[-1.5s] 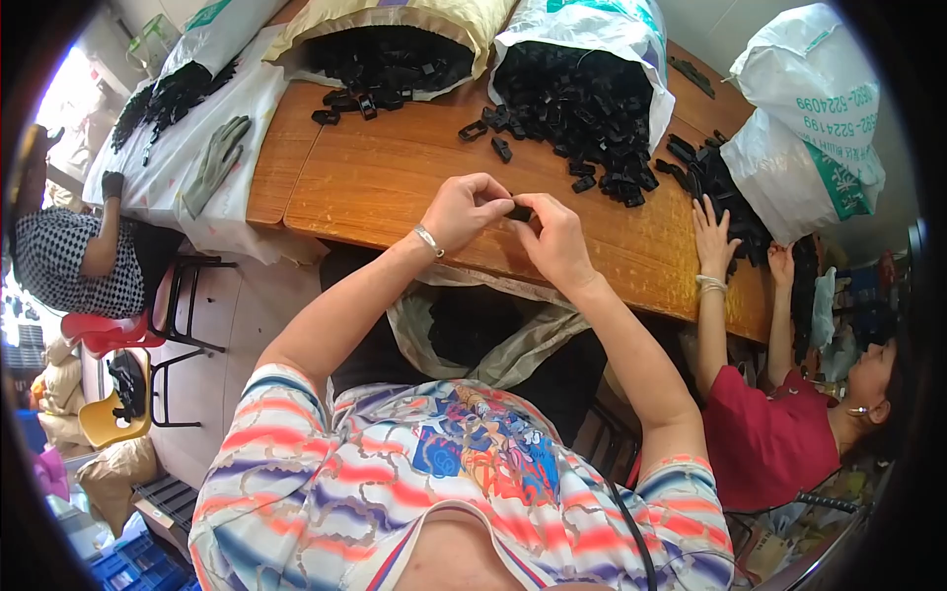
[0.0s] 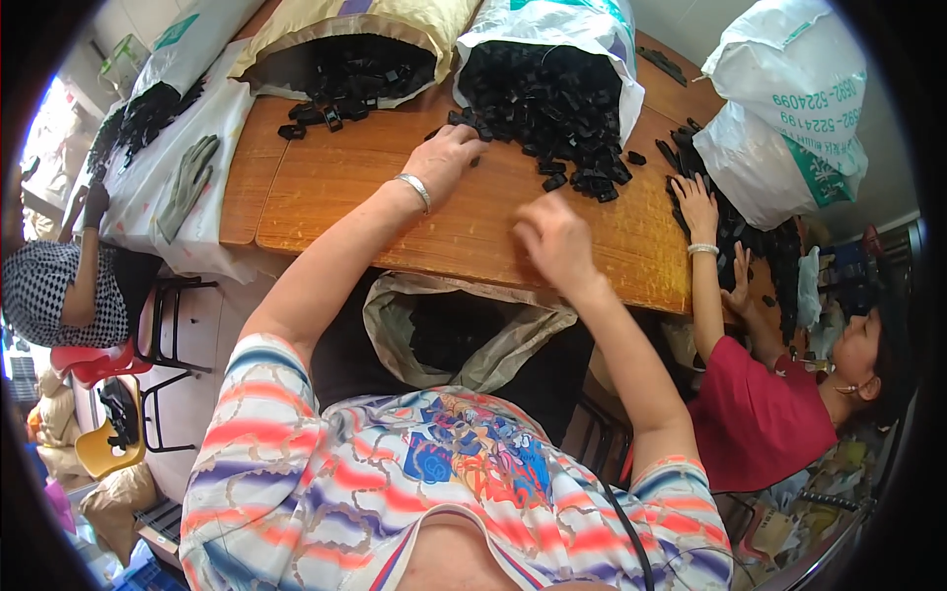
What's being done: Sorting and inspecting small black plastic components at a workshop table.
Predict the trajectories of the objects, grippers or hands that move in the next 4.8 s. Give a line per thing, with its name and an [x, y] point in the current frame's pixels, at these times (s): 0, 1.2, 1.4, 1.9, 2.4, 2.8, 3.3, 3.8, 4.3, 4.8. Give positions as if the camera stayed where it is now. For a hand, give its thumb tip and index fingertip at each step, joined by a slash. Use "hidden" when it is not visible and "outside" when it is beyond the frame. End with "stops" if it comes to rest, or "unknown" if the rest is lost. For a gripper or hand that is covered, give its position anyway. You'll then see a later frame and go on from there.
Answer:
black buckle frame: hidden [468, 195] [466, 204] [472, 209] [454, 206] [452, 207] [452, 212] hidden hidden hidden
black buckle insert: hidden [510, 224] [511, 226] [509, 222] [471, 204] [462, 209] [461, 211] hidden hidden hidden
left hand: [465, 159]/[482, 149] [467, 207]/[470, 175] [455, 206]/[476, 187] [463, 214]/[463, 198] [452, 219]/[448, 200] [452, 217]/[450, 202] [448, 222]/[452, 201] [315, 116]/[292, 96] [326, 68]/[306, 54] [323, 37]/[310, 24]
right hand: [518, 227]/[519, 213] [518, 230]/[519, 217] [519, 233]/[512, 217] [514, 229]/[516, 211] [475, 211]/[473, 198] [474, 216]/[472, 205] [474, 220]/[473, 213] [440, 291]/[436, 270] [385, 55]/[397, 38] [394, 34]/[404, 15]

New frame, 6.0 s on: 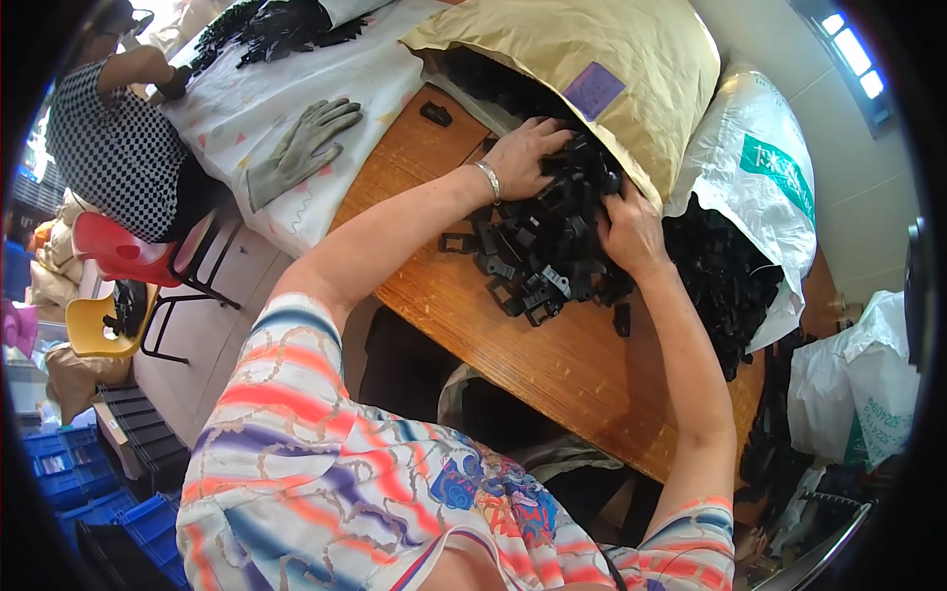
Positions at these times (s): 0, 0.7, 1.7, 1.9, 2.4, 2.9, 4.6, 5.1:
heap of black buckle frames: [550, 222] [571, 225] [559, 225] [527, 221] [532, 234] [534, 207] stops
black buckle insert: hidden hidden hidden hidden hidden [644, 303] [637, 365] [618, 374]
left hand: [564, 174]/[572, 133] [581, 64]/[570, 48] [605, 92]/[595, 64] [561, 120]/[539, 93] [565, 171]/[611, 151] [601, 237]/[629, 240] [590, 367]/[599, 360] [586, 369]/[595, 354]
right hand: [601, 213]/[599, 193] [632, 96]/[643, 85] [622, 94]/[617, 73] [564, 111]/[575, 83] [601, 215]/[606, 174] [638, 309]/[651, 283] [648, 360]/[647, 358] [617, 383]/[626, 371]

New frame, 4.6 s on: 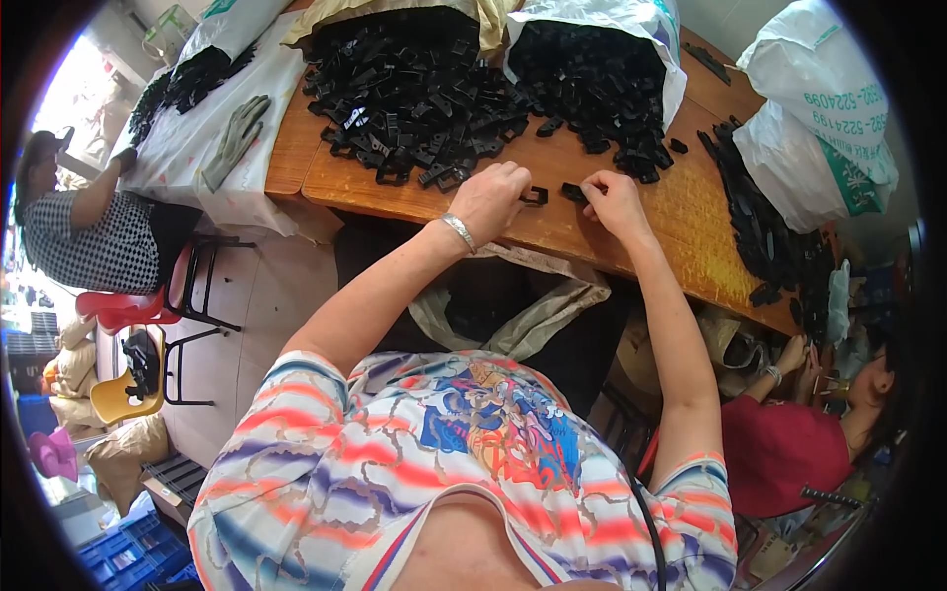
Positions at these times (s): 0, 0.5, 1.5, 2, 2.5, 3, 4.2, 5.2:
black buckle insert: [573, 192] [544, 193] hidden hidden hidden hidden hidden hidden
black buckle frame: hidden hidden [464, 173] [529, 197] [527, 189] [519, 189] hidden hidden
black buckle insert: hidden hidden hidden [601, 148] [550, 175] [528, 192] hidden hidden
black buckle insert: hidden hidden hidden hidden hidden hidden [554, 131] [540, 190]
left hand: [519, 201]/[521, 189] [518, 206]/[517, 188] [458, 185]/[461, 164] [524, 192]/[524, 181] [513, 199]/[512, 180] [512, 197]/[513, 182] [527, 210]/[524, 197] [514, 212]/[515, 191]
right hand: [579, 182]/[580, 184] [548, 202]/[549, 186] [498, 291]/[495, 272] [601, 155]/[602, 141] [556, 187]/[556, 172] [536, 202]/[532, 182] [546, 135]/[563, 127] [544, 198]/[542, 179]

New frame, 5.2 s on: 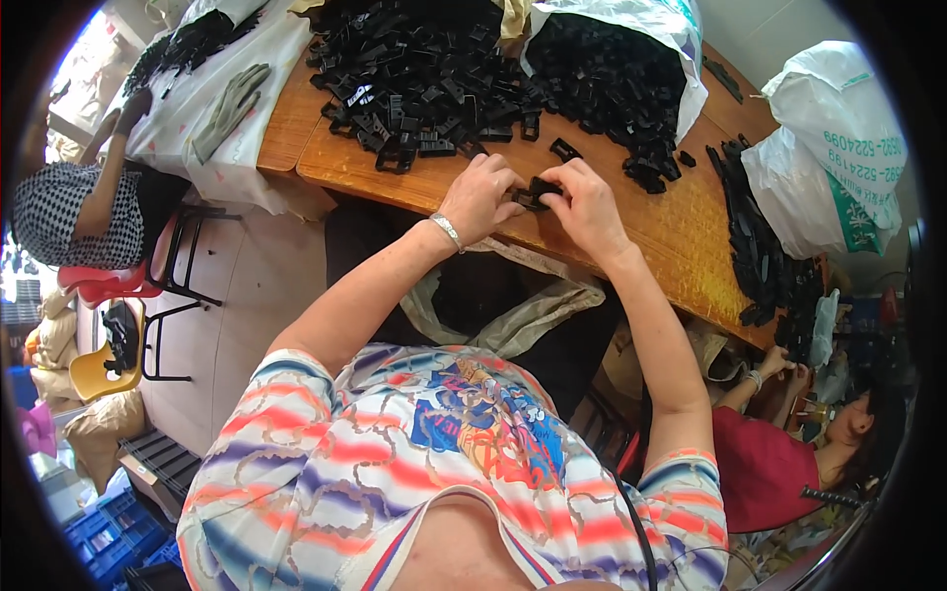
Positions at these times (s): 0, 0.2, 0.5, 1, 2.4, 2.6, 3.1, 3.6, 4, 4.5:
black buckle insert: [545, 188] [542, 196] [529, 200] hidden hidden hidden hidden hidden hidden hidden
black buckle frame: [564, 151] [564, 151] [564, 151] [564, 151] [564, 151] [564, 151] [564, 151] [567, 155] [556, 195] [563, 210]
black buckle frame: [436, 148] [436, 148] [436, 148] [486, 132] [533, 198] [535, 199] [524, 196] hidden hidden hidden
black buckle insert: hidden hidden hidden hidden [584, 210] [566, 193] [533, 200] hidden hidden hidden
black buckle insert: hidden hidden hidden hidden hidden hidden hidden [651, 189] [654, 191] [570, 216]
left hand: [516, 207]/[518, 186] [517, 209]/[518, 189] [515, 206]/[516, 186] [467, 158]/[473, 150] [520, 203]/[522, 182] [520, 204]/[523, 184] [520, 203]/[522, 183] [549, 154]/[566, 141] [540, 200]/[550, 185] [563, 209]/[569, 194]
right hand: [548, 196]/[548, 177] [541, 204]/[540, 187] [534, 210]/[529, 190] [494, 278]/[492, 255] [588, 217]/[584, 198] [562, 203]/[568, 187] [537, 214]/[537, 190] [553, 244]/[556, 232] [657, 193]/[658, 181] [564, 219]/[561, 209]

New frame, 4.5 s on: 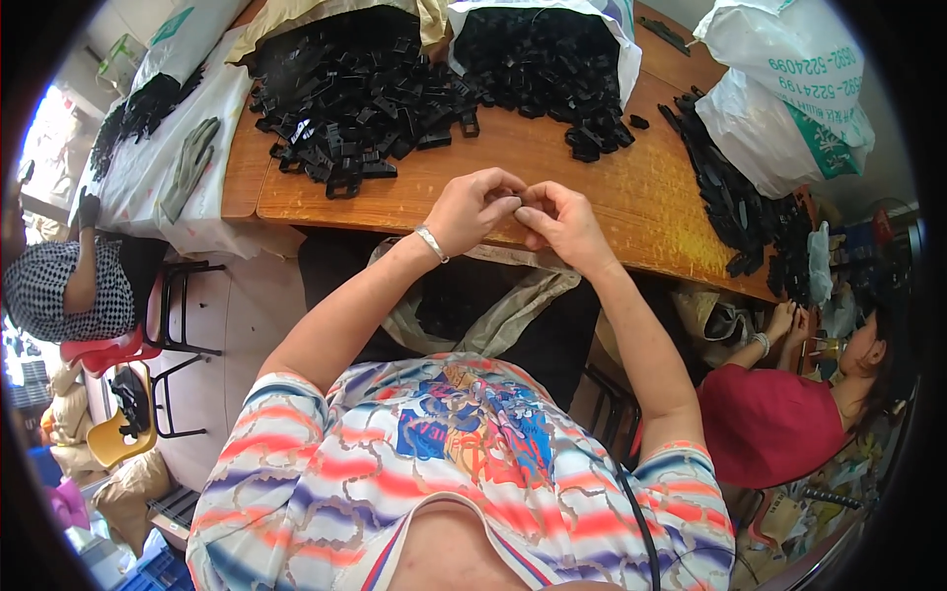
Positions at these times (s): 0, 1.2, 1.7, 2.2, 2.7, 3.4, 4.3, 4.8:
black buckle frame: [515, 199] [488, 189] [473, 256] hidden hidden hidden hidden hidden
black buckle insert: [527, 204] [496, 189] [479, 255] hidden hidden hidden hidden hidden
black buckle frame: hidden [437, 137] [443, 133] [481, 176] [508, 195] [513, 190] [487, 234] hidden
black buckle insert: hidden hidden hidden [587, 157] [579, 165] [527, 193] [493, 237] hidden
left hand: [517, 199]/[521, 182] [472, 194]/[478, 176] [433, 148]/[435, 133] [468, 168]/[468, 168] [507, 218]/[504, 183] [500, 196]/[505, 179] [486, 139]/[483, 121] [479, 165]/[488, 157]
right hand: [522, 209]/[518, 199] [512, 200]/[508, 184] [486, 269]/[482, 247] [589, 166]/[588, 156] [574, 173]/[585, 159] [523, 202]/[531, 185] [501, 251]/[499, 229] [578, 163]/[577, 149]

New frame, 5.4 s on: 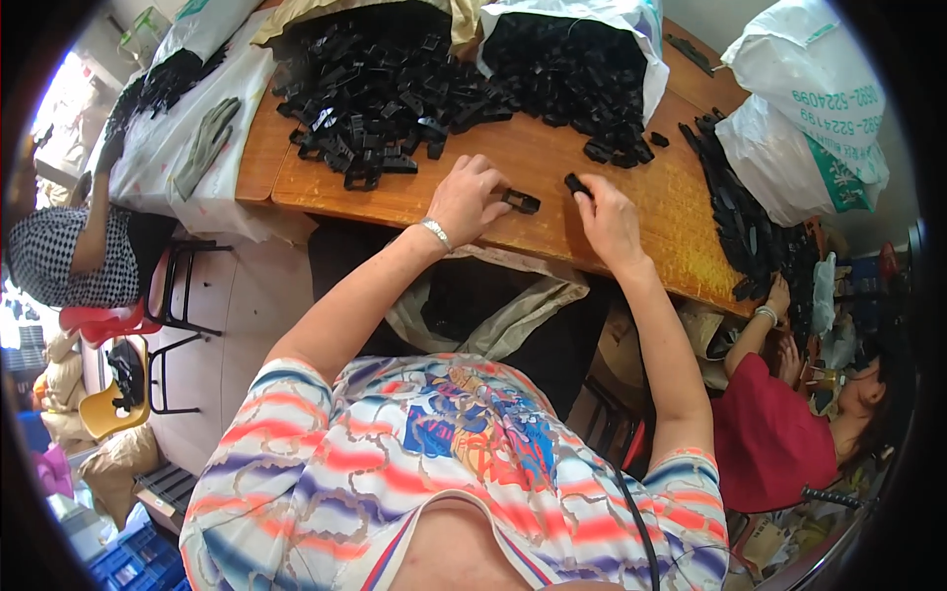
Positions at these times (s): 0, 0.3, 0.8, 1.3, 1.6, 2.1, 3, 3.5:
black buckle insert: [577, 186] [557, 194] [531, 199] [518, 199] hidden hidden hidden hidden
black buckle insert: hidden hidden hidden hidden hidden [594, 154] [560, 173] [561, 180]
left hand: [500, 204]/[502, 185] [503, 205]/[504, 187] [505, 206]/[504, 189] [502, 205]/[503, 188] [423, 123]/[431, 115] [507, 177]/[502, 177] [502, 189]/[505, 170] [501, 188]/[500, 168]
right hand: [577, 193]/[583, 177] [561, 201]/[565, 190] [532, 204]/[533, 192] [534, 212]/[530, 195] [488, 274]/[483, 255] [599, 165]/[599, 156] [563, 179]/[562, 168] [562, 186]/[568, 171]

